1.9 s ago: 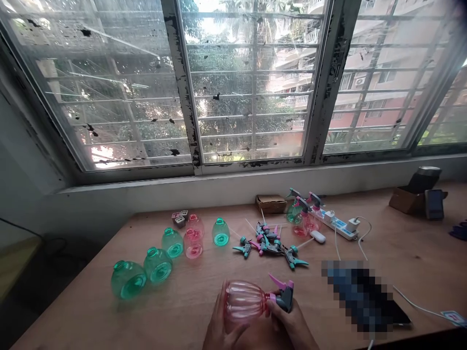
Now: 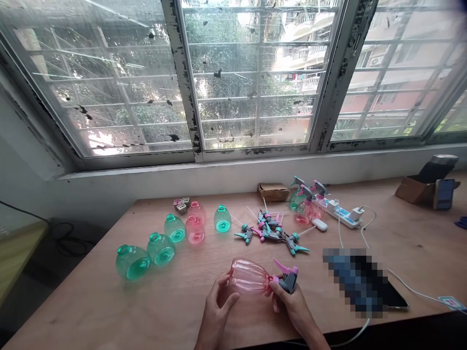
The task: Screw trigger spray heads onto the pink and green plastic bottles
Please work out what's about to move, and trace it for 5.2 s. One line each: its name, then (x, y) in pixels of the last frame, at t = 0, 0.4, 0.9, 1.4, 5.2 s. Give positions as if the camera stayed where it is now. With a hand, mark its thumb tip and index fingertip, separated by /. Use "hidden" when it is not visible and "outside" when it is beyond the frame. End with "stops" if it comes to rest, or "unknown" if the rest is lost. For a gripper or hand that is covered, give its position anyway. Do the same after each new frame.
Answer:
pink plastic bottle: (250, 277) (252, 277) (243, 280) (242, 292) (283, 201)
pink and grey trigger spray head: (287, 279) (288, 277) (279, 287) (280, 291) (283, 183)
left hand: (236, 293)/(233, 277) (237, 293)/(234, 277) (235, 293)/(226, 268) (236, 302)/(226, 271) (239, 291)/(237, 272)
right hand: (271, 282)/(272, 284) (274, 276)/(273, 289) (264, 290)/(265, 296) (264, 294)/(268, 311) unknown

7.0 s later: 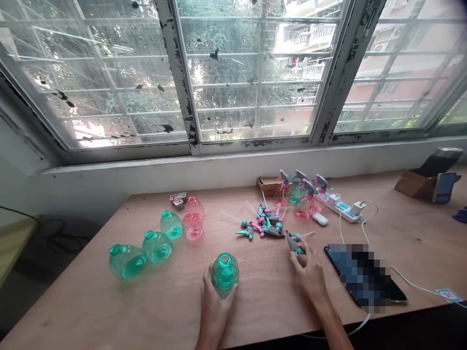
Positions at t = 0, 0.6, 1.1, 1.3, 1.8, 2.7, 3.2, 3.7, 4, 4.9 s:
green plastic bottle: (225, 273) (232, 274) (241, 277) (239, 278) (243, 277) stops
teal and grey trigger spray head: (296, 245) (314, 264) (284, 280) (278, 287) (279, 292) (277, 294) (277, 293) (277, 294) (278, 289) (277, 289)
left hand: (233, 284)/(212, 263) (227, 293)/(225, 263) (239, 294)/(236, 268) (240, 296)/(237, 271) (241, 292)/(226, 265) (239, 293)/(227, 269) (241, 292)/(228, 272) (240, 297)/(225, 269) stops
right hand: (296, 254)/(300, 238) (332, 266)/(316, 256) (282, 282)/(278, 270) (272, 288)/(271, 279) (270, 288)/(267, 278) (268, 290)/(268, 289) stops

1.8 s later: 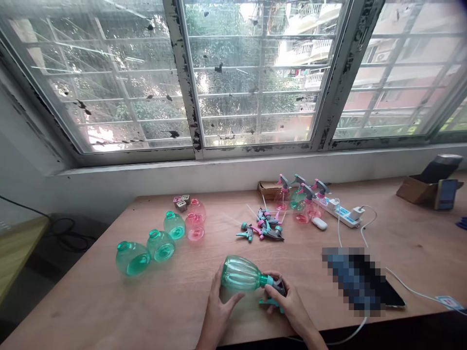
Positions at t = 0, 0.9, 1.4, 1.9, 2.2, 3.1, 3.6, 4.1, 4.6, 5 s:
right hand: (267, 285)/(264, 276) (264, 287)/(265, 287) stops

